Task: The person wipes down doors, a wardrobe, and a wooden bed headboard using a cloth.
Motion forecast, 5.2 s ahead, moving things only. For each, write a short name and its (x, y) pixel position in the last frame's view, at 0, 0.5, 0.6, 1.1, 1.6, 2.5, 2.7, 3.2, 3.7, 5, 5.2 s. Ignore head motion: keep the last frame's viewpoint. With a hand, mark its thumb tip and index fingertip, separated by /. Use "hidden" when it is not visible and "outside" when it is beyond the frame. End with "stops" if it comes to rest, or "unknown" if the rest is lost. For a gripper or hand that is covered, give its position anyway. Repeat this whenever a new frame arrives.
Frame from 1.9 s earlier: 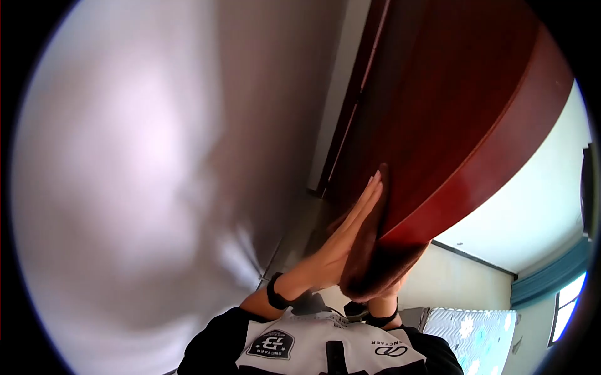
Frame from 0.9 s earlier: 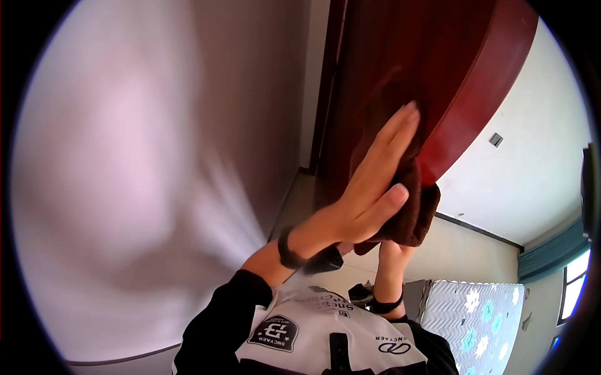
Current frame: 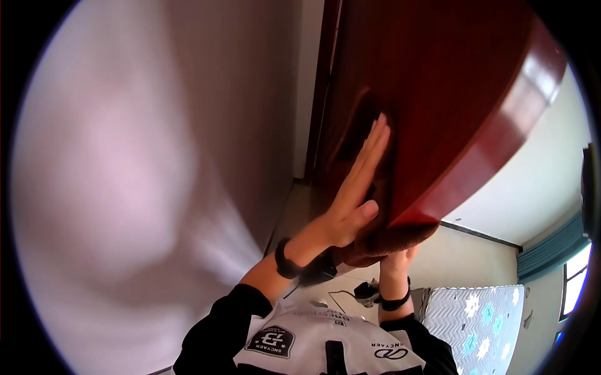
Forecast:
brown cleaning cloth: (385, 234) (385, 248) (388, 235) (370, 253) (357, 259) (361, 237) (359, 244) (358, 245) (361, 251) (336, 250) (314, 255)
red wooden door: (427, 117) (427, 117) (427, 117) (427, 117) (427, 117) (427, 117) (427, 117) (427, 117) (427, 117) (363, 117) (367, 118)
left hand: (376, 205)/(383, 124) (382, 222)/(375, 130) (388, 249)/(389, 137) unknown
right hand: (378, 239)/(416, 198) (376, 249)/(387, 203) (372, 238)/(383, 197) (362, 225)/(377, 196) (346, 236)/(367, 210) (344, 251)/(420, 229) (345, 255)/(404, 224) (364, 215)/(364, 194) (384, 282)/(412, 223) (335, 186)/(358, 132) (349, 165)/(338, 142)

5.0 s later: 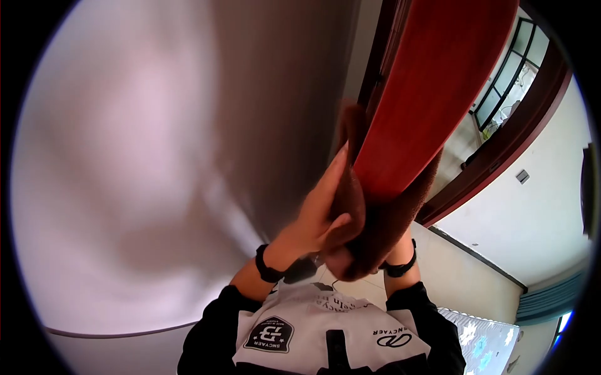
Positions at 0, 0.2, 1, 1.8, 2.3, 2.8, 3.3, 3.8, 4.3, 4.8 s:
brown cleaning cloth: (373, 230) (345, 236) (371, 197) (298, 153) (270, 139) (226, 135) (301, 105) (286, 39) (276, 27) (293, 140)
red wooden door: (418, 108) (418, 114) (384, 83) (307, 65) (287, 47) (282, 43) (292, 82) (296, 91) stops
left hand: (356, 221)/(343, 153) (355, 208)/(353, 167) (355, 236)/(303, 156) (272, 172)/(224, 162) (262, 166)/(222, 154) (243, 166)/(204, 155) (271, 130)/(225, 108) (251, 2)/outside (245, 38)/outside (282, 157)/(263, 126)
right hand: (383, 167)/(408, 124) (394, 154)/(385, 132) (338, 166)/(343, 103) (317, 101)/(341, 72) (260, 124)/(264, 98) (234, 127)/(198, 100) (305, 59)/(317, 18) (294, 11)/outside (271, 12)/outside (292, 125)/(276, 110)

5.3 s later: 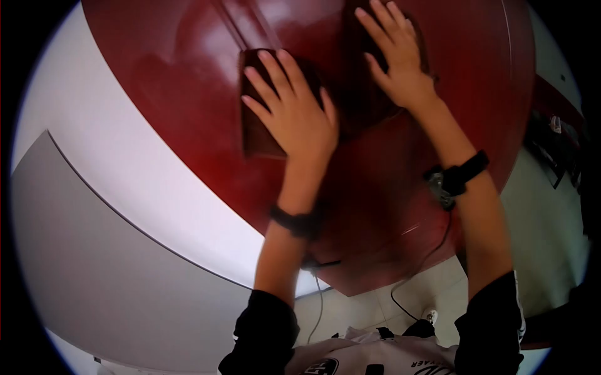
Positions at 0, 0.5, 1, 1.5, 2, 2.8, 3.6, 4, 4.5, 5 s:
brown cleaning cloth: (346, 94) (416, 101) (445, 160) (482, 121) (505, 111) (504, 99) (490, 88) (477, 56) (475, 79) (472, 97)
left hand: (322, 89)/(283, 52) (402, 114)/(386, 84) (434, 175)/(436, 154) (479, 132)/(471, 121) (507, 123)/(503, 114) (497, 104)/(499, 94) (494, 96)/(495, 88) (474, 58)/(478, 50) (473, 80)/(478, 78) (473, 100)/(479, 106)
right hand: (372, 57)/(363, 9) (418, 65)/(419, 34) (446, 146)/(440, 134) (478, 116)/(479, 101) (507, 110)/(508, 101) (504, 97)/(504, 85) (487, 86)/(480, 82) (473, 50)/(464, 38) (471, 76)/(461, 72) (470, 91)/(462, 90)

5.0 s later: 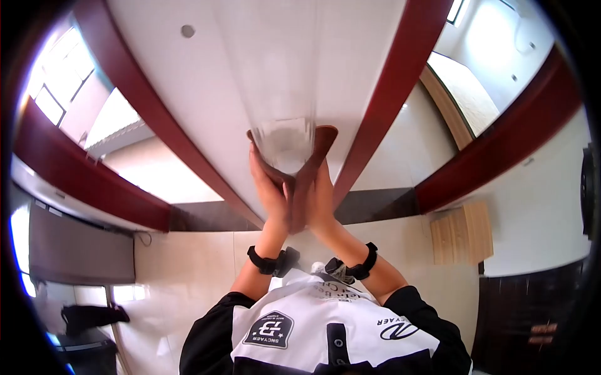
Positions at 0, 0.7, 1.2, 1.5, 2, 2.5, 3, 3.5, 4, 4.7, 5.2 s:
brown cleaning cloth: (299, 183) (301, 207) (335, 199) (390, 152) (390, 101) (390, 41) (373, 50) (389, 30) (368, 40) (389, 48) (398, 52)
left hand: (284, 169)/(249, 150) (284, 196)/(260, 174) (311, 199)/(310, 195) (372, 163)/(371, 170) (382, 96)/(381, 81) (371, 32)/(376, 20) (364, 77)/(363, 63) (374, 49)/(371, 41) (366, 64)/(356, 53) (387, 50)/(383, 41) (395, 55)/(395, 48)
right hand: (303, 170)/(312, 140) (311, 181)/(302, 176) (344, 188)/(338, 190) (393, 117)/(388, 117) (394, 80)/(394, 74) (395, 31)/(394, 24) (375, 42)/(384, 21) (389, 10)/(405, 1) (379, 42)/(379, 31) (388, 48)/(386, 39) (397, 52)/(397, 48)

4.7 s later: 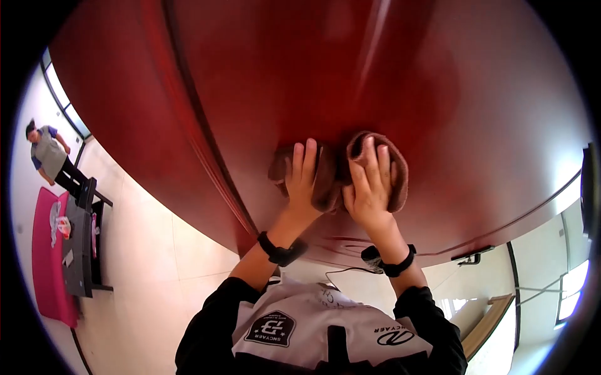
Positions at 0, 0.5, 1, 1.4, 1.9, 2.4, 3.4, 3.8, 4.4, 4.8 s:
brown cleaning cloth: (340, 176) (390, 222) (355, 346) outside hidden hidden outside outside hidden hidden
left hand: (339, 177)/(325, 146) (386, 222)/(386, 207) (342, 346)/(331, 357) outside unknown
right hand: (350, 180)/(348, 155) (395, 222)/(390, 209) (371, 325)/(367, 329) outside unknown

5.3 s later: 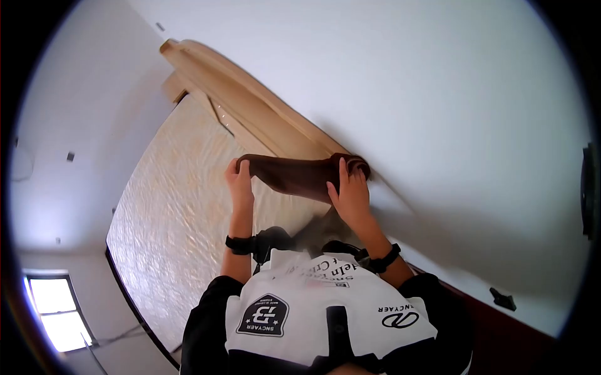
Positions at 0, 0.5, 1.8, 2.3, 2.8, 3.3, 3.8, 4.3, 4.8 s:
brown cleaning cloth: (302, 176) (302, 150) (297, 146) (280, 136) (305, 160) (294, 148) (306, 158) (259, 119) (252, 114)
left hand: (246, 161)/(250, 159) (258, 117)/(255, 114) (277, 140)/(280, 122) (261, 132)/(259, 113) (286, 168)/(295, 154) (270, 141)/(270, 134) (297, 171)/(297, 156) (250, 123)/(250, 111) (239, 112)/(237, 101)
right hand: (331, 184)/(347, 158) (306, 169)/(323, 145) (302, 178)/(334, 164) (286, 166)/(315, 148) (299, 181)/(331, 168) (298, 177)/(324, 159) (309, 180)/(326, 162) (259, 138)/(275, 116) (265, 133)/(283, 119)

